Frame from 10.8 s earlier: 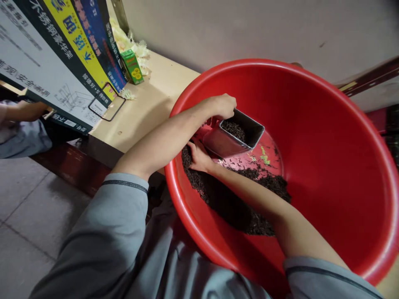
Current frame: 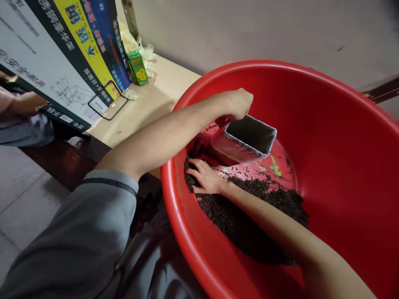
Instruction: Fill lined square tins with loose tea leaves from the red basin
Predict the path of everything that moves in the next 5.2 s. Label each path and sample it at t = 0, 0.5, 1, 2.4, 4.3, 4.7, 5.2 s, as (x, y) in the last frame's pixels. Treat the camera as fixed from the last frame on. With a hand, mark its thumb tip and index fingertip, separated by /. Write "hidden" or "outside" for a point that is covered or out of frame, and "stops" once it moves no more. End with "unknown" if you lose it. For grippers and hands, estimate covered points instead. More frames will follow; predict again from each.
lined red square tin: (243, 140) (240, 137) (228, 136) (235, 140) (244, 118) (241, 127) (240, 131)
left hand: (230, 119)/(239, 122) (239, 114)/(243, 116) (252, 102)/(235, 113) (237, 108)/(240, 112) (228, 100)/(229, 102) (226, 108)/(229, 114) (232, 111)/(233, 119)
right hand: (190, 188)/(184, 170) (185, 185)/(182, 170) (238, 138)/(237, 123) (253, 126)/(230, 115) (187, 185)/(187, 182) (193, 173)/(196, 182) (277, 80)/(267, 104)

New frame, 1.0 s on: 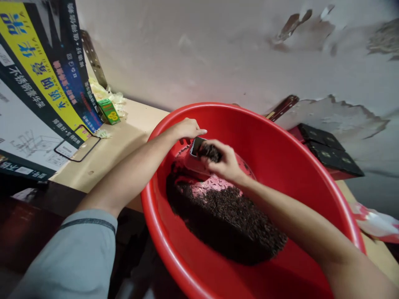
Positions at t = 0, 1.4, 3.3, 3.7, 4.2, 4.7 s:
lined red square tin: (196, 159) (203, 161) (205, 144) (204, 151) (204, 154) (205, 154)
left hand: (206, 134)/(197, 142) (197, 138)/(201, 140) (190, 133)/(191, 134) (189, 139)/(193, 143) (194, 141)/(197, 146) (195, 142)/(196, 145)
right hand: (200, 161)/(197, 151) (210, 150)/(192, 145) (172, 214)/(172, 211) (175, 199)/(179, 207) (213, 122)/(214, 135) (214, 130)/(212, 136)

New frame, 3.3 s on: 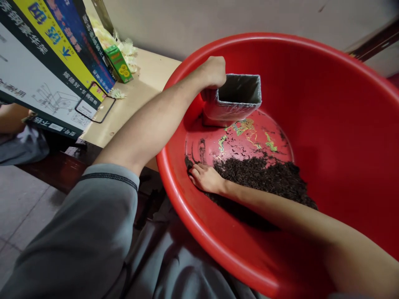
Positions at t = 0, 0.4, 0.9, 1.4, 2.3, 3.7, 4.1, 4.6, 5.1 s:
lined red square tin: (233, 100) (230, 109) (230, 113) (231, 113) (228, 114) (234, 113) (235, 109) (232, 114) (231, 115)
left hand: (214, 84)/(215, 86) (213, 92)/(217, 99) (219, 95)/(221, 102) (219, 96)/(220, 102) (220, 95)/(221, 103) (219, 97)/(221, 102) (226, 95)/(222, 102) stops
right hand: (188, 175)/(188, 173) (192, 162)/(195, 170) (256, 53)/(251, 80) (252, 71)/(247, 83) (240, 97)/(232, 94) (190, 174)/(186, 171) (216, 123)/(211, 127) (238, 68)/(240, 77) (235, 79)/(233, 93)

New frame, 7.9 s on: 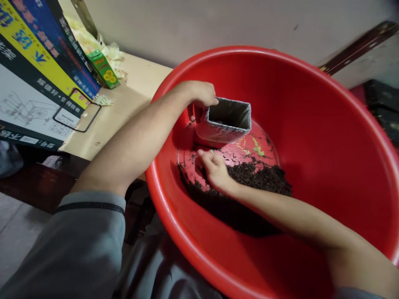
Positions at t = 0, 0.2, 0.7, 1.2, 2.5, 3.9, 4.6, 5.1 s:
lined red square tin: (224, 122) (215, 124) (220, 123) (219, 126) (221, 121) (229, 129) (230, 130) (227, 129)
handful of dark tea leaves: hidden hidden hidden hidden hidden hidden (210, 206) (223, 186)
left hand: (215, 109)/(211, 112) (216, 109)/(211, 112) (213, 109)/(211, 112) (214, 106)/(213, 107) (221, 105)/(217, 103) (217, 113)/(219, 115) (216, 112)/(222, 115) (220, 114)/(222, 113)
right hand: (200, 150)/(204, 170) (249, 83)/(238, 114) (238, 78)/(220, 83) (217, 114)/(212, 112) (256, 157)/(260, 151) (238, 154)/(242, 158) (208, 214)/(202, 199) (215, 194)/(210, 184)

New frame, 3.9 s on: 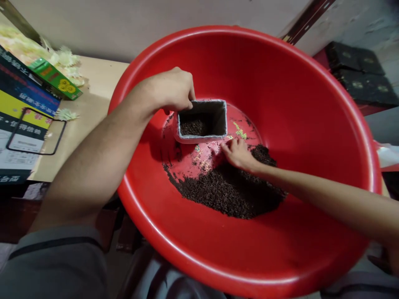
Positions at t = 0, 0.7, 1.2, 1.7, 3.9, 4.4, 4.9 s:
handful of dark tea leaves: hidden (203, 200) (206, 180) (207, 86) hidden hidden hidden
handful of dark tea leaves: hidden hidden hidden hidden (181, 189) (193, 158) (205, 84)
right hand: (220, 143)/(225, 145) (201, 209)/(194, 195) (199, 191)/(194, 181) (193, 94)/(198, 80) (188, 193)/(175, 197) (182, 176)/(181, 158) (188, 103)/(197, 82)

